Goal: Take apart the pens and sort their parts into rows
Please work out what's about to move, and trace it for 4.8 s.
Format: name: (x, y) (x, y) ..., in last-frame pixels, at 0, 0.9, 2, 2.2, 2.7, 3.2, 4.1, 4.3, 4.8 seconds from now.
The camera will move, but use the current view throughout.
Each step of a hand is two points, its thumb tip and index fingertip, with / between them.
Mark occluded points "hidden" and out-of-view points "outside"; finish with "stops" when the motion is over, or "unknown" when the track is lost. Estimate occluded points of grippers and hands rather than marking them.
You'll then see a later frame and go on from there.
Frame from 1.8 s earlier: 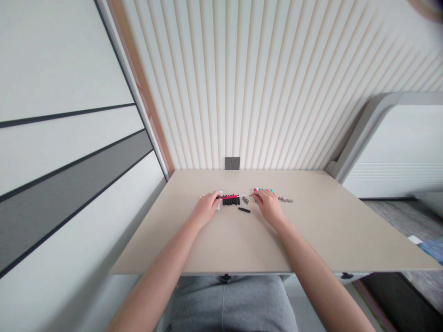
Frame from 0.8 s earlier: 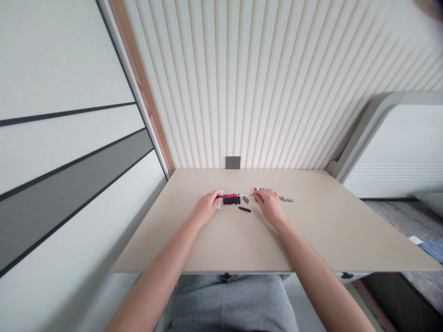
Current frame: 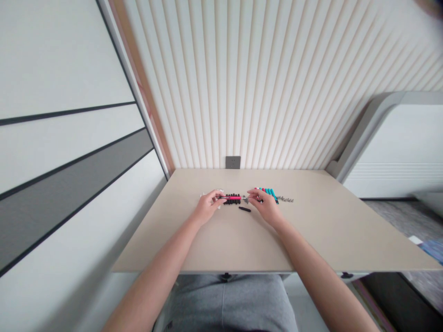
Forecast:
black pen grip section: (245, 208) (245, 208) (254, 195) (254, 194) (251, 198) (246, 200) stops
right hand: (250, 199)/(248, 194) (249, 202)/(251, 206) (256, 197)/(255, 197) (257, 196)/(256, 197) (251, 200)/(250, 200) (250, 198)/(247, 201) (251, 196)/(249, 201) stops

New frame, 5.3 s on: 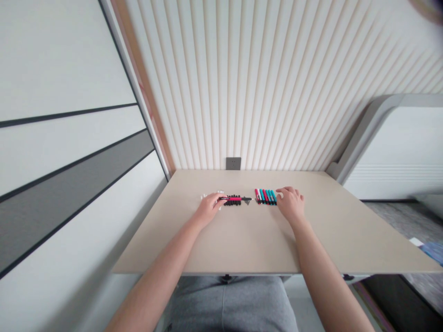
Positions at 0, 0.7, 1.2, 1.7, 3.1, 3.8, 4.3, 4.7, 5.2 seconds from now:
red pen: (235, 198) (235, 198) (234, 197) (235, 199) (235, 198) (236, 200) (232, 199) (233, 202) (239, 212)
black pen grip section: (246, 198) (246, 198) (246, 197) (247, 199) (247, 198) (247, 200) (240, 207) (235, 215) (238, 225)
left hand: (225, 200)/(227, 199) (225, 200)/(227, 198) (224, 199)/(226, 198) (225, 200)/(228, 198) (225, 201)/(228, 198) (226, 202)/(228, 200) (224, 194)/(221, 187) (234, 199)/(231, 188) (239, 209)/(234, 190)
right hand: (281, 195)/(277, 192) (280, 196)/(277, 196) (257, 196)/(256, 195) (252, 200)/(251, 198) (254, 198)/(251, 200) (254, 200)/(256, 211) (244, 212)/(247, 220) (239, 214)/(239, 221) (239, 214)/(240, 190)

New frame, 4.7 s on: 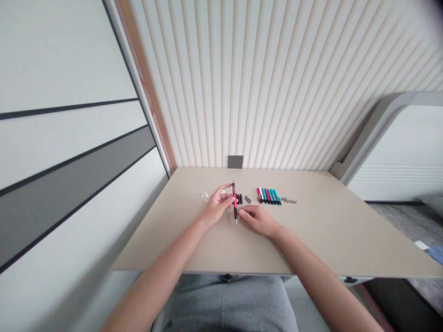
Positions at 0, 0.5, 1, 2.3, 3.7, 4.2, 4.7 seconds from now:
red pen: (235, 201) (240, 211) (242, 211) (246, 208) (240, 214) (238, 197) (315, 180)
black pen grip section: (236, 214) (239, 225) (242, 226) (245, 222) (244, 230) hidden hidden
left hand: (235, 198)/(233, 186) (241, 209)/(235, 188) (242, 210)/(237, 190) (233, 202)/(235, 193) (238, 205)/(238, 207) (227, 192)/(230, 194) (237, 208)/(239, 213)
right hand: (240, 213)/(240, 220) (240, 213)/(242, 189) (239, 218)/(241, 191) (242, 211)/(245, 189) (237, 221)/(236, 195) (245, 204)/(241, 201) (318, 185)/(318, 186)

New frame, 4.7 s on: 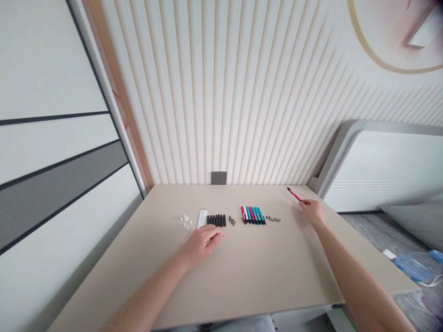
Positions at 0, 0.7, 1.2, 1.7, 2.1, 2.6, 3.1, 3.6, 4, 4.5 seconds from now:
left hand: (221, 235)/(223, 240) (222, 238)/(225, 244) (221, 238)/(223, 243) (205, 221)/(207, 222) (190, 216)/(194, 215) (202, 222)/(205, 221) (185, 215)/(188, 212) (196, 218)/(198, 219) (199, 220)/(202, 220) (202, 223)/(205, 224)
right hand: (300, 202)/(300, 202) (302, 196)/(305, 198) (310, 195)/(314, 194) (246, 205)/(242, 203) (234, 222)/(230, 219) (229, 229)/(224, 224) (229, 229)/(227, 223) (230, 227)/(228, 226) (229, 229)/(227, 230) (229, 228)/(232, 229)

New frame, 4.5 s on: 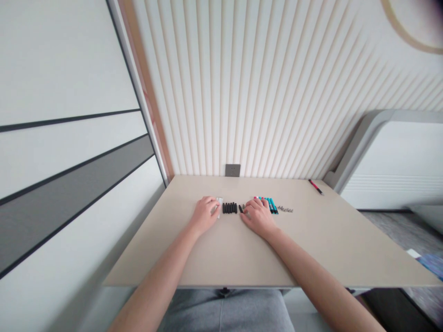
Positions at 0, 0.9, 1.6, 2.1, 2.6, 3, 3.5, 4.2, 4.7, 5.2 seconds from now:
black pen grip section: (241, 209) (234, 212) (229, 210) (228, 210) (229, 214) (231, 215) (233, 215) (232, 216) (234, 214) (242, 208)
left hand: (219, 207)/(221, 209) (230, 214)/(232, 212) (228, 210)/(232, 209) (229, 213)/(229, 210) (231, 216)/(231, 214) (232, 220)/(232, 217) (233, 220)/(234, 218) (233, 221)/(236, 219) (234, 220)/(236, 218) (230, 213)/(232, 214)
right hand: (243, 214)/(245, 215) (239, 217)/(237, 216) (250, 205)/(248, 206) (247, 211)/(249, 212) (249, 206)/(247, 205) (241, 211)/(239, 211) (240, 213)/(238, 213) (239, 214)/(237, 214) (238, 217)/(234, 212) (247, 205)/(244, 204)

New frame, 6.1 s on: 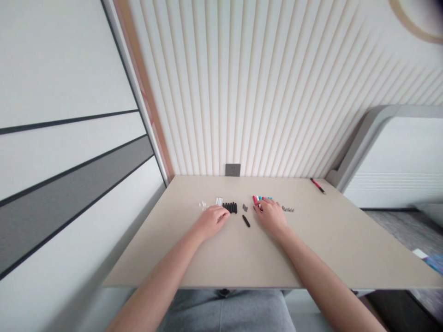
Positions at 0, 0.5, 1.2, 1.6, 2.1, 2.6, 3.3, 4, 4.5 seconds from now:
red pen barrel: (255, 201) (254, 201) (252, 198) (246, 201) (235, 213) (235, 213) (236, 210) (238, 207) (242, 204)
left hand: (228, 215)/(230, 219) (201, 199)/(201, 200) (207, 213)/(206, 214) (218, 207)/(218, 209) (226, 214)/(227, 215) (226, 212)/(231, 208) (226, 211)/(227, 210) (215, 211)/(215, 213) (216, 211)/(213, 215)
right hand: (257, 205)/(255, 207) (258, 206)/(255, 203) (257, 203)/(253, 200) (253, 205)/(249, 203) (245, 216)/(239, 214) (244, 216)/(239, 214) (246, 212)/(239, 208) (247, 211)/(242, 208) (247, 208)/(245, 207)

